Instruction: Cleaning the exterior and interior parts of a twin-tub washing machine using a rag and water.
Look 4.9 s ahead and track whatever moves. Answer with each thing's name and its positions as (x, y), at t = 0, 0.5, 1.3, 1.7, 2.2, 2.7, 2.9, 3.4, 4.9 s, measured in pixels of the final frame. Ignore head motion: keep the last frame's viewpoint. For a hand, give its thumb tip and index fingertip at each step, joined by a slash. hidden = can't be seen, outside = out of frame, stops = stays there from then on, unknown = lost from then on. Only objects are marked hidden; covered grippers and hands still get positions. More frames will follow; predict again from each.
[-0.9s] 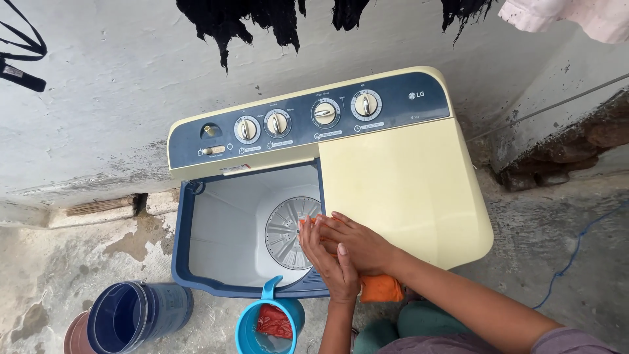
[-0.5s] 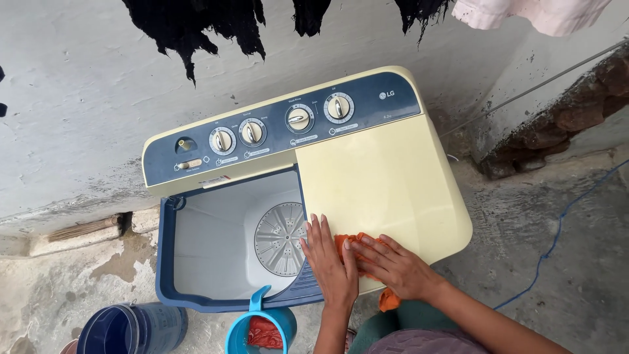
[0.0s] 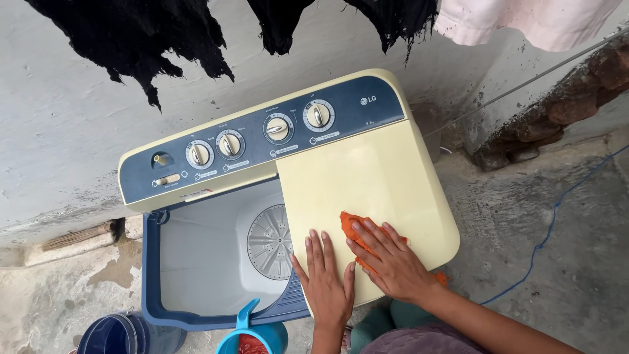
orange rag: (371, 242) (398, 196) (427, 227) (333, 267) (348, 296) (377, 283) (359, 290) (361, 300) (506, 245)
left hand: (352, 260)/(322, 233) (357, 261)/(323, 236) (360, 265)/(319, 233) (307, 286)/(293, 250) (283, 314)/(267, 282) (297, 314)/(290, 281) (298, 311)/(290, 282) (301, 312)/(282, 276) (403, 262)/(387, 224)
right hand: (362, 269)/(349, 239) (364, 133)/(383, 97) (420, 210)/(440, 184) (315, 277)/(313, 248) (334, 321)/(313, 317) (398, 297)/(378, 297) (373, 305)/(351, 306) (370, 298)/(354, 294) (570, 234)/(519, 216)

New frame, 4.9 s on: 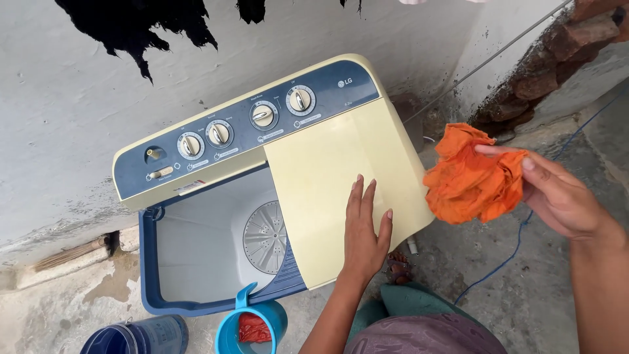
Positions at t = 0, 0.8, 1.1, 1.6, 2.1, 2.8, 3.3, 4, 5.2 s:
orange rag: (474, 179) (412, 185) (389, 183) (349, 230) (348, 241) (331, 177) (329, 172) (320, 173) (327, 184)
left hand: (388, 213)/(371, 181) (273, 175)/(292, 174) (207, 181)/(247, 153) (292, 205)/(299, 204) (182, 221)/(191, 216) (348, 230)/(368, 206) (286, 146)/(288, 135) (314, 217)/(300, 195) (334, 196)/(298, 169)
right hand: (523, 157)/(482, 152) (465, 163)/(453, 143) (466, 163)/(459, 160) (405, 200)/(391, 182) (483, 192)/(478, 177) (344, 176)/(332, 162) (348, 120)/(333, 109) (293, 185)/(298, 149) (342, 192)/(348, 150)

